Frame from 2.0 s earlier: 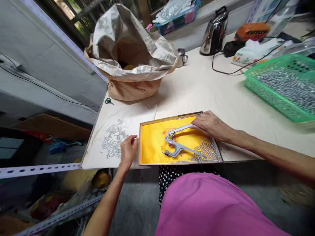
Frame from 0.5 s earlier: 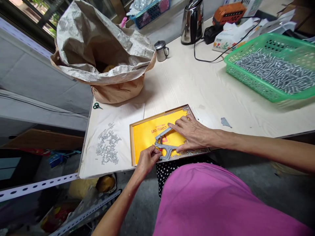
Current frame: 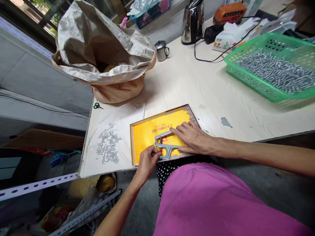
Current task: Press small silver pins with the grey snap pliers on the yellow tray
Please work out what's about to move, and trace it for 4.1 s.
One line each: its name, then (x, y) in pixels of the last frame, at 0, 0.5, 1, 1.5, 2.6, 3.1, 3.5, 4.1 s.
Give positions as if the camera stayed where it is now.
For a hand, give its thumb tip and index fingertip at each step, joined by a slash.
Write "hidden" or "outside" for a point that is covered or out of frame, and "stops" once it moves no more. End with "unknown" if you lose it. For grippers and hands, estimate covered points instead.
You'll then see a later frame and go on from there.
grey snap pliers: (167, 145) (170, 142) (169, 141) (170, 129) (172, 141) (170, 144) stops
small silver pin: hidden hidden hidden hidden (133, 141) (162, 152) stops
left hand: (160, 152)/(158, 156) (171, 145)/(169, 131) (170, 143)/(167, 134) (178, 142)/(179, 139) (134, 141)/(134, 141) (161, 151)/(161, 153) (161, 152)/(161, 156) (164, 153)/(162, 157)
right hand: (177, 147)/(172, 130) (177, 140)/(169, 132) (170, 143)/(170, 135) (182, 116)/(185, 116) (179, 125)/(181, 124) (178, 126)/(180, 126) (178, 126)/(179, 125) (179, 151)/(173, 125)

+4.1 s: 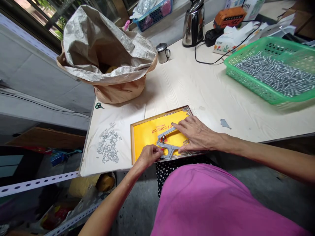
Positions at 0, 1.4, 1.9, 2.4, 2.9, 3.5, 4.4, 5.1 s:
small silver pin: hidden hidden hidden hidden (119, 138) (137, 139) (162, 151) (163, 152)
left hand: (164, 153)/(161, 157) (170, 144)/(166, 139) (173, 149)/(172, 143) (150, 136)/(150, 133) (120, 140)/(122, 137) (137, 141)/(137, 139) (160, 151)/(161, 152) (163, 151)/(161, 156)
right hand: (178, 152)/(173, 126) (174, 139)/(173, 141) (173, 139)/(174, 132) (175, 123)/(179, 123) (178, 127)/(181, 127) stops

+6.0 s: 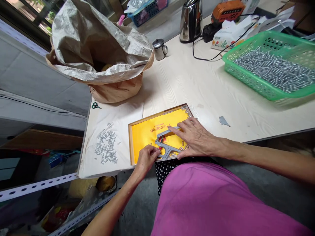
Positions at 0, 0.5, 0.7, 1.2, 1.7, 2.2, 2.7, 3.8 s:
grey snap pliers: (168, 145) (167, 146) (165, 146) (164, 139) (163, 138) (156, 139) (179, 117) (184, 119)
left hand: (159, 151)/(159, 153) (158, 151)/(158, 154) (159, 150)/(155, 142) (164, 143)/(161, 131) (164, 141)/(160, 132) (147, 126)/(148, 119) (154, 142)/(157, 146) (156, 148)/(156, 152)
right hand: (177, 159)/(170, 128) (178, 149)/(170, 134) (176, 145)/(168, 136) (172, 136)/(164, 129) (167, 136)/(164, 133) (167, 138)/(170, 138) (195, 124)/(193, 124) (198, 125)/(197, 131)

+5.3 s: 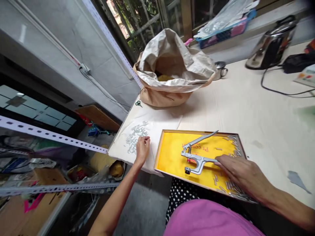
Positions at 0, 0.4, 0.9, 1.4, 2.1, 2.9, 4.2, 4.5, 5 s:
grey snap pliers: (198, 156) (192, 156) (191, 158) (191, 158) (189, 157) (182, 159) (187, 154) (189, 154) (190, 153)
small silver pin: hidden hidden hidden hidden hidden (149, 143) (164, 153) (180, 161) (182, 165)
left hand: (149, 140)/(150, 139) (138, 132)/(136, 128) (155, 149)/(154, 139) (147, 141)/(149, 141) (147, 136)/(148, 138) (150, 143)/(150, 145) (166, 155)/(165, 154) (183, 162)/(180, 163) (188, 162)/(182, 165)
right hand: (219, 166)/(219, 168) (208, 162)/(211, 166) (205, 163)/(209, 167) (204, 164)/(208, 166) (203, 162)/(203, 155) (150, 141)/(153, 144) (200, 160)/(201, 159) (204, 159)/(203, 159) (207, 161)/(202, 161)

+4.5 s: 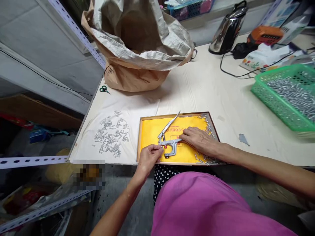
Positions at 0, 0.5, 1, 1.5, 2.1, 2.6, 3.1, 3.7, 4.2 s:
grey snap pliers: (170, 140) (171, 138) (171, 140) (173, 141) (173, 141) (179, 142) (178, 141) (174, 139) (193, 123)
small silver pin: (163, 148) (166, 151) (167, 152) (168, 153) (167, 154) hidden hidden hidden hidden
left hand: (167, 149)/(163, 150) (171, 148)/(165, 151) (172, 152)/(166, 153) (173, 154)/(167, 155) (172, 153)/(166, 156) (178, 148)/(178, 129) (178, 144)/(176, 141) (166, 123)/(168, 119) (164, 150)/(163, 149)
right hand: (184, 141)/(182, 141) (186, 142)/(182, 143) (186, 144)/(179, 143) (179, 146)/(172, 126) (178, 145)/(177, 130) (180, 145)/(178, 133) (184, 140)/(183, 141) (188, 141)/(185, 144) (207, 133)/(205, 130)

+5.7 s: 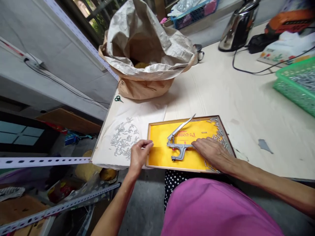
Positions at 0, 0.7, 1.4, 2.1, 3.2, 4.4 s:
grey snap pliers: (180, 143) (182, 143) (182, 144) (182, 147) (184, 148) (178, 147)
small silver pin: (152, 142) (167, 153) (176, 153) (177, 160) hidden hidden
left hand: (151, 142)/(151, 142) (167, 152)/(168, 154) (179, 151)/(175, 154) (177, 158)/(174, 162) (185, 156)/(179, 143) (174, 135)/(176, 133)
right hand: (197, 147)/(195, 151) (196, 148)/(192, 149) (196, 149)/(192, 150) (193, 151)/(192, 150) (190, 151)/(186, 137) (192, 149)/(191, 152)

